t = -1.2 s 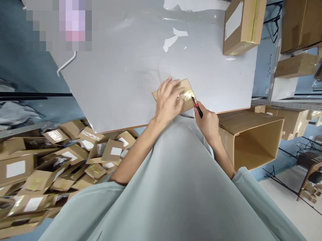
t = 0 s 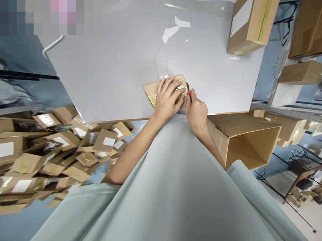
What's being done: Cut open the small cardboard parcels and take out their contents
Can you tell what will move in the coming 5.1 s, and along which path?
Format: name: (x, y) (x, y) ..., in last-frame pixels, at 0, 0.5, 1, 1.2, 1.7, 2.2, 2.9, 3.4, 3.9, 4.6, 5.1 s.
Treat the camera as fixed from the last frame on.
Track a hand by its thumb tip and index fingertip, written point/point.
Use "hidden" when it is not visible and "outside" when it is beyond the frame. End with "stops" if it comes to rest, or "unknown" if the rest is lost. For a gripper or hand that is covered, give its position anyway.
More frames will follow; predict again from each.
small taped cardboard box: (165, 92) (165, 91) (166, 93) (166, 92) (165, 93) (153, 99) (161, 93) (150, 94) (152, 95) (154, 92) (165, 93)
red and black utility knife: (190, 94) (189, 89) (190, 95) (190, 95) (197, 108) (186, 93) (190, 102) (158, 99) (151, 98) (144, 93) (168, 95)
left hand: (186, 97)/(187, 91) (187, 96)/(188, 90) (187, 96)/(189, 92) (188, 96)/(188, 91) (183, 98)/(180, 88) (146, 109)/(138, 92) (144, 100)/(138, 88) (131, 97)/(135, 94) (143, 105)/(142, 92) (141, 102)/(140, 87) (151, 102)/(149, 88)
right hand: (187, 97)/(192, 90) (186, 94)/(190, 91) (190, 98)/(191, 97) (193, 99)/(191, 99) (195, 107)/(195, 106) (178, 90)/(184, 98) (182, 97)/(185, 104) (151, 99)/(159, 99) (145, 99)/(155, 98) (138, 92)/(146, 95) (156, 97)/(163, 98)

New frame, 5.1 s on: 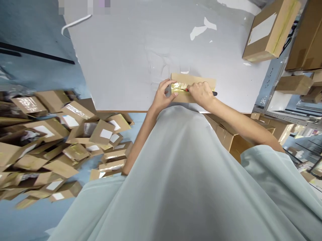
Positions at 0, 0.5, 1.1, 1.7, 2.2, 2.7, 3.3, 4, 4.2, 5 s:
small taped cardboard box: (191, 88) (192, 89) (190, 90) (190, 93) (181, 88) (185, 85) (188, 83) (189, 85) stops
red and black utility knife: (194, 90) (222, 94) (220, 96) (213, 102) (216, 94) (214, 94) (195, 98) (177, 93) (177, 91) (175, 104)
left hand: (179, 94)/(176, 82) (182, 86)/(174, 81) (182, 82)/(176, 82) (184, 83)/(176, 83) (164, 71)/(154, 76) (172, 81)/(167, 85) (173, 74)/(171, 69) (176, 75)/(174, 71) stops
right hand: (184, 91)/(186, 92) (218, 93)/(215, 96) (218, 96)/(216, 99) (212, 101)/(209, 101) (212, 92)/(206, 92) (211, 91)/(205, 87) (192, 99)/(192, 94) (174, 93)/(176, 95) (173, 92)/(176, 93) (178, 111)/(176, 112)

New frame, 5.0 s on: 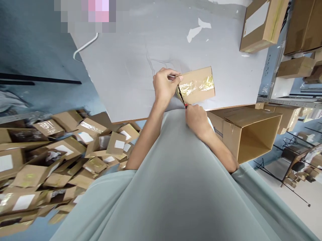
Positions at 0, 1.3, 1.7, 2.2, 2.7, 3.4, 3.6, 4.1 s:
small taped cardboard box: (195, 86) (193, 80) (194, 82) (195, 83) (194, 83) (186, 85) (186, 86) (198, 82)
red and black utility knife: (185, 104) (222, 78) (221, 80) (219, 91) (229, 92) (233, 87) stops
left hand: (181, 77)/(180, 75) (211, 85)/(211, 77) (213, 86)/(213, 79) (211, 87)/(213, 82) (207, 88)/(205, 77) (184, 93)/(178, 82) (185, 92)/(180, 82) (183, 91)/(176, 83)
right hand: (189, 109)/(186, 111) (214, 84)/(212, 84) (216, 87)/(213, 89) (216, 95)/(214, 96) (223, 94)/(225, 90) unknown

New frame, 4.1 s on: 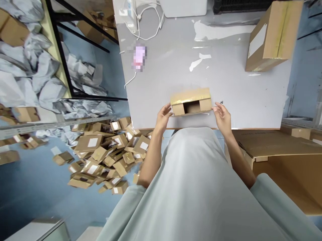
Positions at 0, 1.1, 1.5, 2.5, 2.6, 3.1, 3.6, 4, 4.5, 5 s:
small taped cardboard box: (191, 102) (191, 109) (189, 108) (188, 110) (189, 110) (189, 111) (187, 111) (187, 112) (188, 112) (185, 130)
flat pink printed packet: hidden (195, 106) (195, 106) (196, 106) (196, 106) (196, 108) (190, 109) (183, 111) (168, 122) (175, 109)
left hand: (172, 110)/(170, 104) (189, 124)/(192, 114) (179, 122)/(174, 113) (193, 106)/(190, 105) (194, 107)/(190, 104) (193, 108)/(189, 107) unknown
right hand: (214, 108)/(213, 104) (201, 108)/(201, 94) unknown

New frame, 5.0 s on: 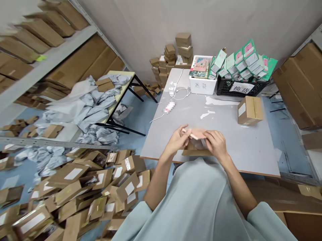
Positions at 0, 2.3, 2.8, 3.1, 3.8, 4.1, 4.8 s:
flat pink printed packet: (198, 133) (223, 99) (211, 99) (200, 106) (209, 107) (212, 116) (209, 113)
left hand: (192, 128)/(190, 125) (225, 116)/(216, 117) (208, 106)/(206, 109) (197, 108)/(204, 109) (198, 109)/(199, 107) (196, 112)/(201, 112) (200, 109)/(198, 109)
right hand: (205, 136)/(201, 135) (225, 104)/(216, 106) (215, 111)/(210, 110) (192, 116)/(188, 116) (221, 107)/(219, 104) (224, 117)/(222, 114) (217, 115)/(215, 122)

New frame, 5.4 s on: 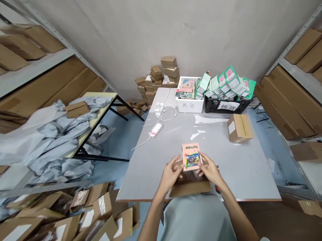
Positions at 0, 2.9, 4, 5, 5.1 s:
small taped cardboard box: (190, 184) outside hidden hidden hidden
left hand: (187, 164)/(183, 156) outside (98, 239)/(109, 236) (240, 203)/(233, 205) (248, 234)/(238, 229)
right hand: (197, 162)/(196, 152) outside (127, 227)/(130, 222) (271, 228)/(268, 224) outside

